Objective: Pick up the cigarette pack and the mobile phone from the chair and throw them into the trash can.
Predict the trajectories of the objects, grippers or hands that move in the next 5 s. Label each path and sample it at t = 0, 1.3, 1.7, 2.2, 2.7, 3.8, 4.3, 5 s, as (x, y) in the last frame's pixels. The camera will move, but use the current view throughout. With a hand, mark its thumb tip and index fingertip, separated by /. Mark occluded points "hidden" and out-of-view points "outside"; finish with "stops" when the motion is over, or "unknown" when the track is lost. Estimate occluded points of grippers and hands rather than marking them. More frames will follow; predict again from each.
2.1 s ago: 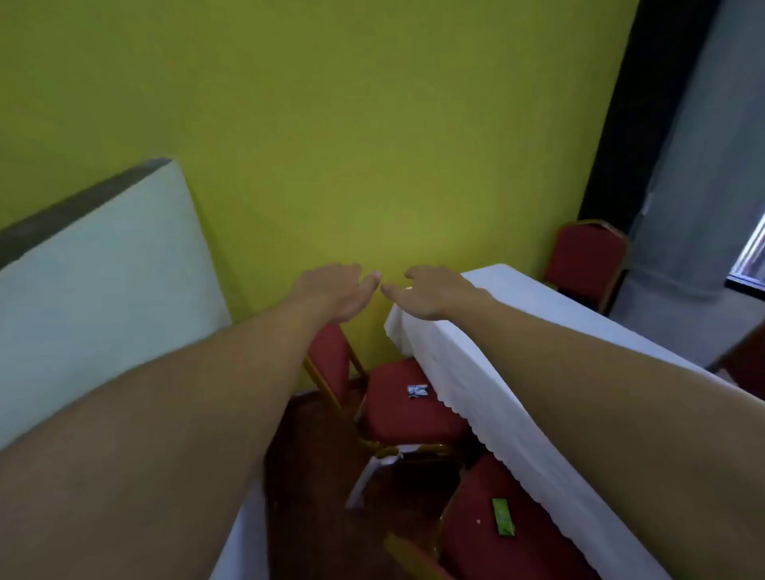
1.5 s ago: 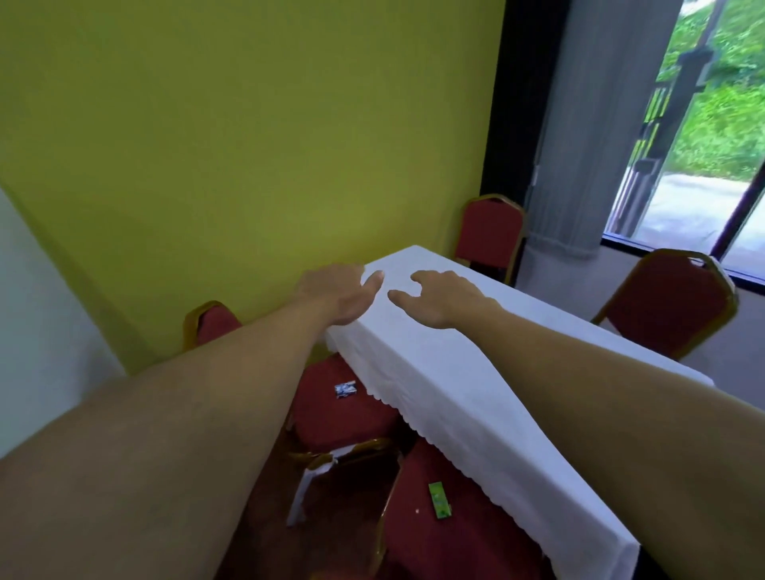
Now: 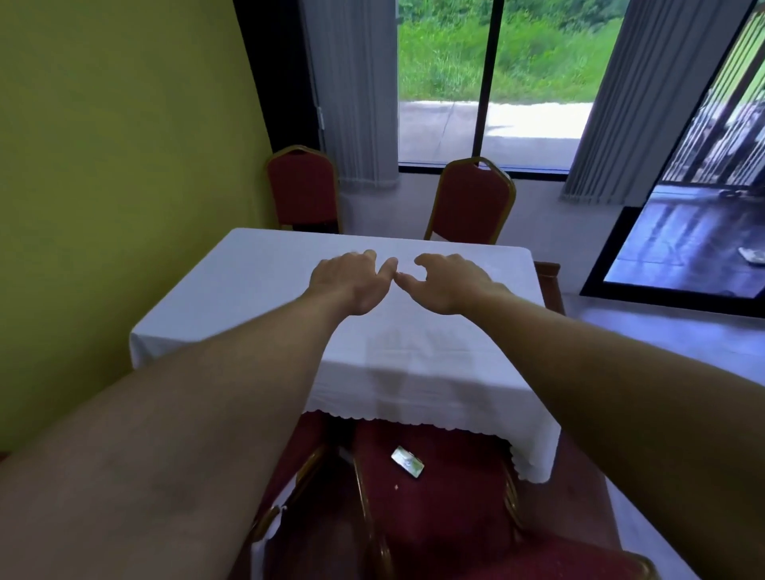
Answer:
small blue and white pack: (252, 425) (252, 425) (252, 425) (274, 428) (324, 432) (400, 439) (432, 380) (550, 361)
mobile phone with green screen: (408, 462) (408, 462) (408, 462) (408, 462) (408, 462) (429, 444) (459, 399) (577, 378)
left hand: (389, 258)/(369, 256) (253, 406)/(246, 405) (257, 435)/(242, 406) (276, 435)/(269, 411) (326, 434)/(317, 412) (404, 440)/(399, 411) (434, 385)/(426, 352) (581, 375)/(557, 324)
right hand: (398, 271)/(420, 259) (263, 407)/(278, 401) (264, 424)/(279, 417) (279, 420)/(291, 413) (335, 436)/(343, 423) (426, 451)/(434, 425) (454, 410)/(462, 386) (584, 401)/(593, 368)

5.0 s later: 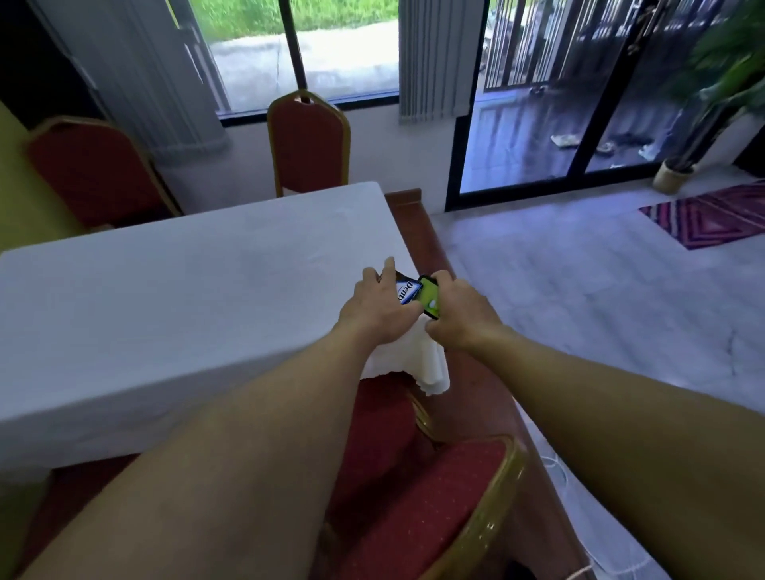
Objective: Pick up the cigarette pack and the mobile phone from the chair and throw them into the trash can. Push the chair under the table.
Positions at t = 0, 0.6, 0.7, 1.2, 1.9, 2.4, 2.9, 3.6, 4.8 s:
small blue and white pack: (406, 289) (491, 273) (489, 269) (456, 267) (419, 307) (415, 348) (415, 348) (415, 348) hidden
mobile phone with green screen: (432, 298) (521, 269) (518, 266) (495, 261) (462, 293) (434, 317) (426, 337) (426, 337) hidden
left hand: (419, 299)/(390, 254) (543, 267)/(497, 233) (538, 258)/(495, 229) (496, 245)/(468, 239) (454, 272)/(429, 281) (427, 273)/(413, 276) (438, 249)/(439, 260) (446, 214)/(428, 223) (359, 281)/(334, 291)
right hand: (431, 321)/(432, 286) (552, 282)/(549, 252) (550, 274)/(546, 247) (519, 255)/(516, 236) (478, 279)/(474, 265) (446, 292)/(446, 275) (443, 268)/(442, 258) (451, 231)/(451, 213) (375, 300)/(372, 262)

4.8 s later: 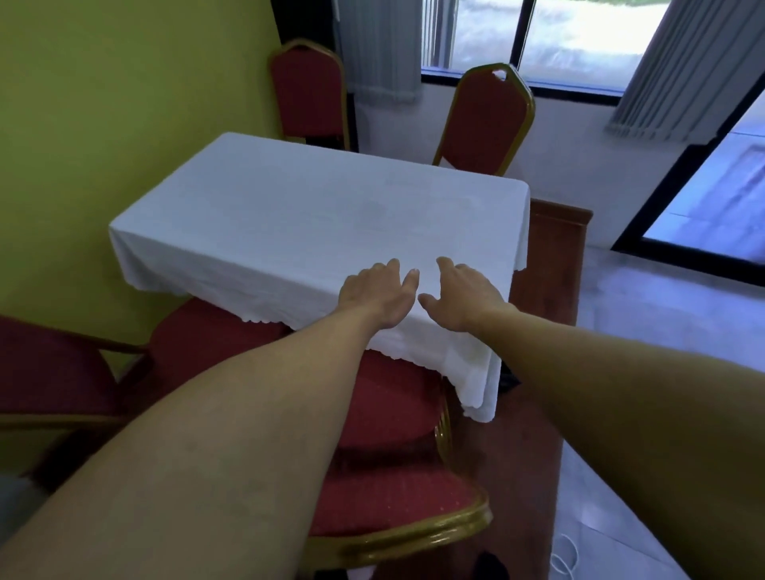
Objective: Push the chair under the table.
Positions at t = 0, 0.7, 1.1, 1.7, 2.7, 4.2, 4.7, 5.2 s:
red chair with white-wrapped gold frame: (185, 353) (185, 353) (185, 353) (185, 353) (185, 353) (204, 400) (204, 399) (197, 393)
left hand: (412, 269)/(392, 267) (309, 283)/(303, 283) (274, 282)/(271, 290) (184, 263)/(191, 267) (119, 264)/(124, 267) (32, 352)/(38, 345) (39, 372)/(39, 364) (38, 373)/(39, 367)
right hand: (421, 294)/(442, 258) (325, 300)/(351, 270) (285, 296)/(312, 282) (193, 284)/(226, 270) (118, 291)/(160, 283) (58, 379)/(102, 400) (71, 390)/(118, 411) (78, 389)/(125, 409)

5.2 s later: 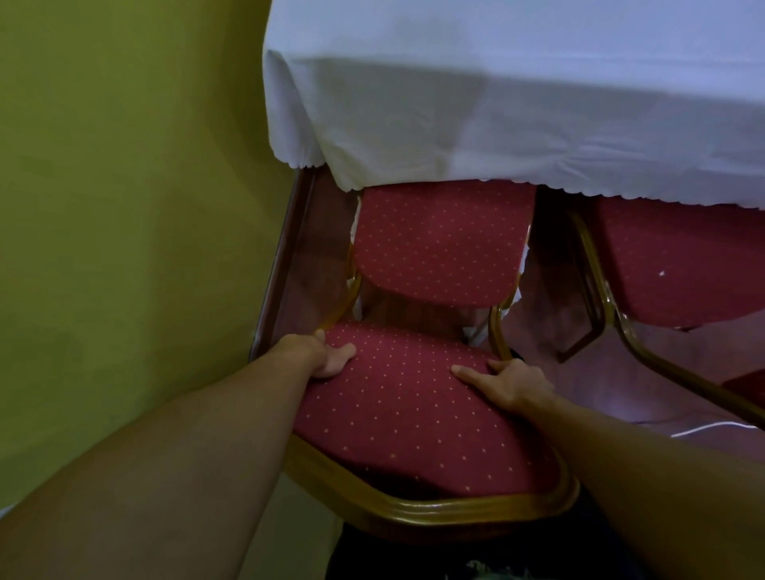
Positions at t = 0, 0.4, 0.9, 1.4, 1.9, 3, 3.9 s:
red chair with white-wrapped gold frame: (430, 293) (434, 280) (432, 278) (440, 267) stops
left hand: (353, 344)/(319, 327) (361, 321)/(325, 311) (370, 320)/(335, 299) (478, 263)/(443, 229) (742, 295)/(681, 245) outside outside
right hand: (455, 360)/(488, 360) (464, 336)/(497, 339) (463, 335)/(494, 339) (524, 280)/(538, 269) (755, 311)/(755, 284) outside outside

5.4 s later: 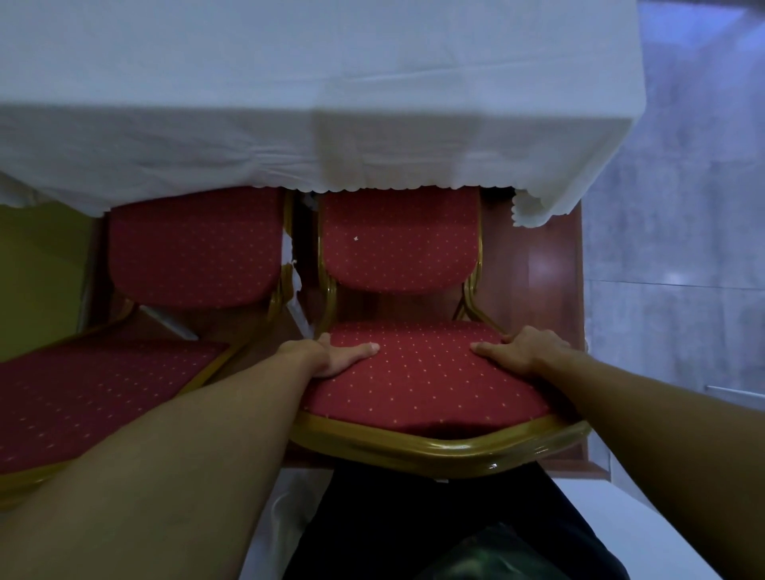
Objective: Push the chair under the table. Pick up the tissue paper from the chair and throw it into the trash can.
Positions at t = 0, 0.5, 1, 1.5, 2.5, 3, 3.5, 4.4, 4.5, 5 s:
left hand: (379, 343)/(326, 335) (375, 358)/(323, 348) (375, 361)/(323, 349) (374, 360)/(322, 349) (584, 209)/(538, 162) outside outside outside outside outside
right hand: (470, 340)/(505, 345) (466, 353)/(501, 355) (463, 355)/(501, 360) (463, 355)/(501, 363) (646, 213)/(659, 180) outside outside outside outside outside

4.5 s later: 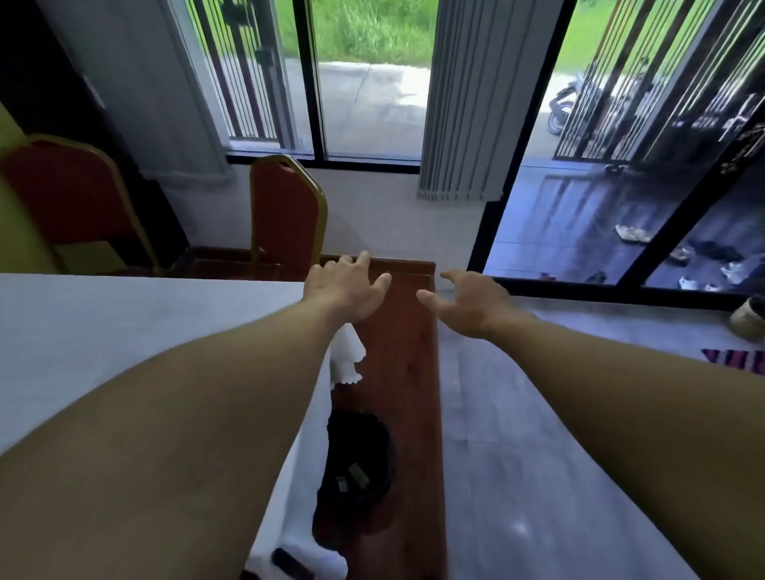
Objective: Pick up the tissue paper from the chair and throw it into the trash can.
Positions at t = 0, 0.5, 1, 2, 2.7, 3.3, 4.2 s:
left hand: (387, 273)/(362, 253) (388, 231)/(365, 220) (367, 204)/(346, 199) (341, 143)/(320, 146) (313, 106)/(295, 109) (286, 86)/(270, 91) (208, 90)/(189, 97)
right hand: (419, 291)/(444, 273) (411, 235)/(425, 228) (390, 203)/(405, 198) (361, 148)/(364, 147) (327, 113)/(329, 111) (299, 94)/(299, 95) (218, 86)/(214, 89)

